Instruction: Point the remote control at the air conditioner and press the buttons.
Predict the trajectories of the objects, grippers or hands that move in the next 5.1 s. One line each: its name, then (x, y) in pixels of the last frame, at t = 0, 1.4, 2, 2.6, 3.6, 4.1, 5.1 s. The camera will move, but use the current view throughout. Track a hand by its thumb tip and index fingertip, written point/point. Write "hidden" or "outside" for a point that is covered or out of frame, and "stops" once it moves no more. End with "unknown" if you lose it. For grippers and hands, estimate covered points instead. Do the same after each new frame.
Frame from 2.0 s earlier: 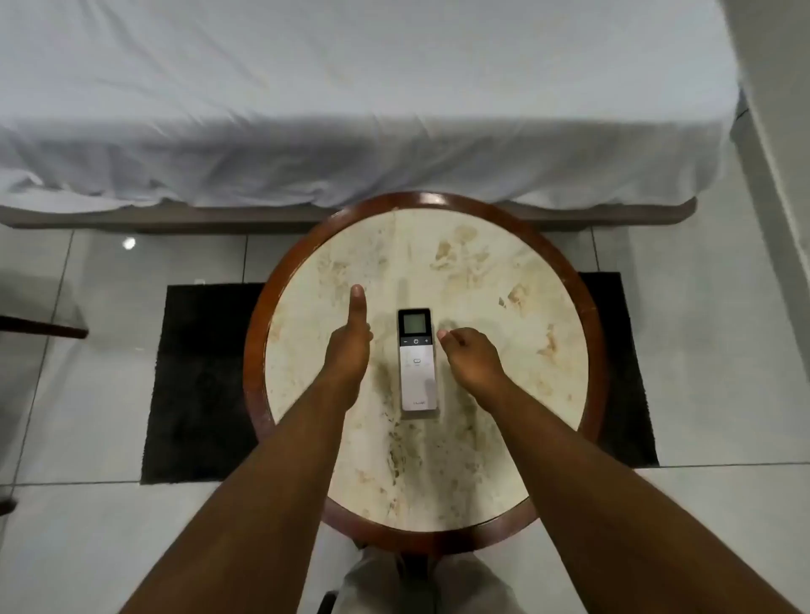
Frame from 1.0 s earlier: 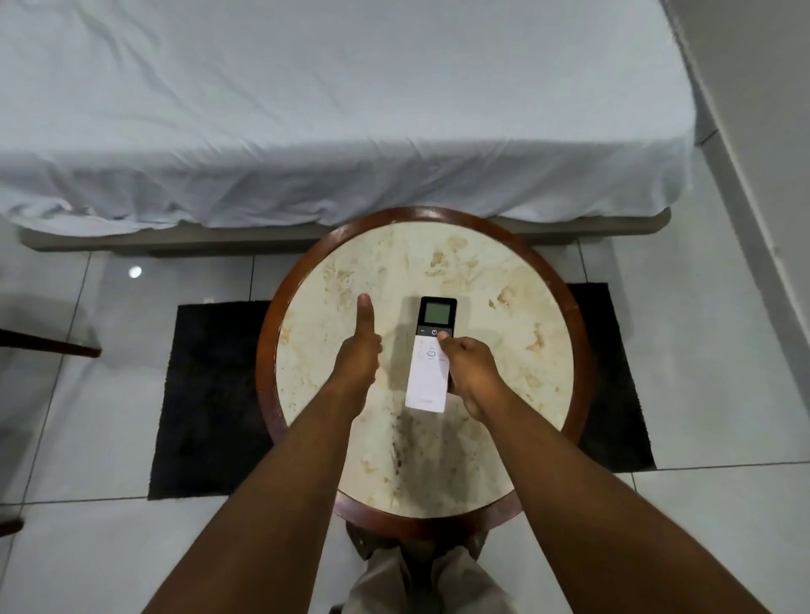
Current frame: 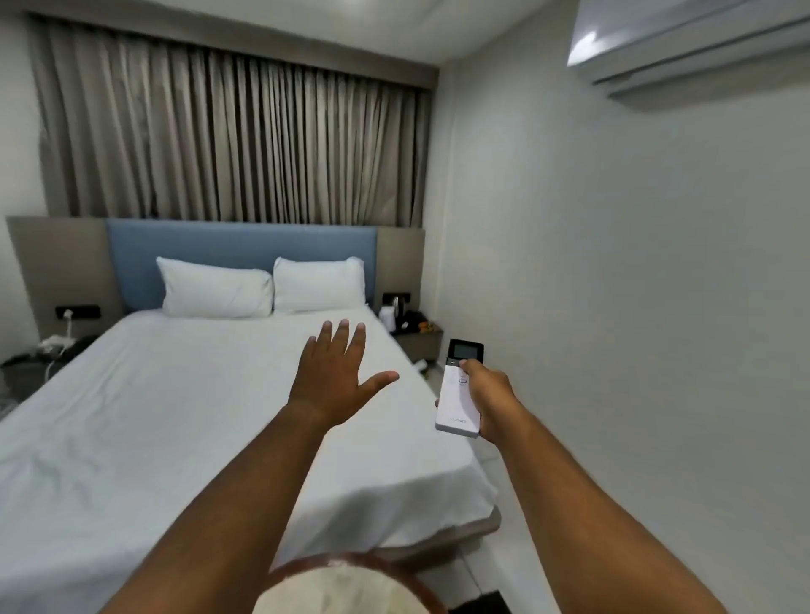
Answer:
white air conditioner remote with black top: (461, 387) (737, 97) (753, 88) (748, 102) (748, 97) (760, 86) (760, 92)
left hand: (391, 369)/(357, 322) (618, 101)/(558, 16) (623, 107)/(566, 24) (618, 114)/(562, 35) (623, 111)/(565, 26) (627, 98)/(565, 6) (614, 100)/(549, 9)
right hand: (459, 365)/(457, 379) (741, 61)/(723, 88) (757, 59)/(743, 81) (751, 70)/(738, 95) (751, 65)/(748, 87) (760, 52)/(756, 76) (759, 55)/(755, 82)

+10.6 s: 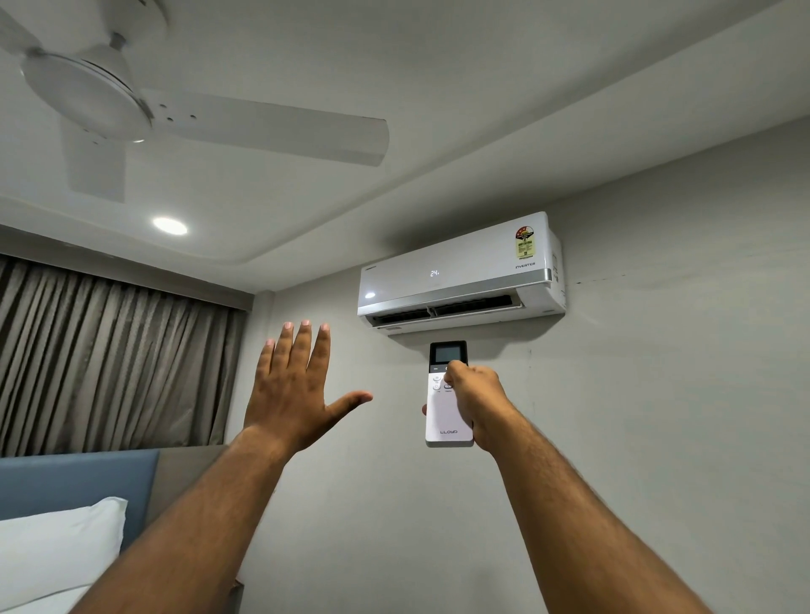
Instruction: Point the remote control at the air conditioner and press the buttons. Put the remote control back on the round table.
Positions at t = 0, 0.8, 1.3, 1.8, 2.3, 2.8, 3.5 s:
white air conditioner remote with black top: (448, 394) (448, 396) (405, 396) (219, 440) (80, 481) outside hidden
left hand: (363, 392)/(316, 324) (360, 391)/(311, 328) (298, 374)/(280, 360) (182, 427)/(199, 441) (38, 483)/(49, 490) outside unknown
right hand: (449, 379)/(447, 382) (452, 380)/(448, 386) (412, 378)/(404, 385) (240, 416)/(223, 420) (116, 464)/(85, 476) outside unknown

